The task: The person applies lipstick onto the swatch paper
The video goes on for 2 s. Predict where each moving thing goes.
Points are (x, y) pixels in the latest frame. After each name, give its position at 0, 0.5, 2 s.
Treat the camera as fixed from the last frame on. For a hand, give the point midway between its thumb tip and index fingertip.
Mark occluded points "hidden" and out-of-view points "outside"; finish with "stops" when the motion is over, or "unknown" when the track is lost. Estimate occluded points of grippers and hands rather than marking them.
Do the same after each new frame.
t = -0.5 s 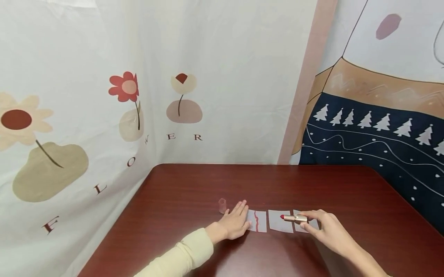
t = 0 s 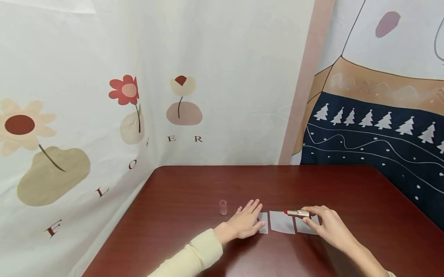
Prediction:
left hand: (258, 214) (273, 218) (271, 219)
right hand: (296, 216) (291, 209) (289, 211)

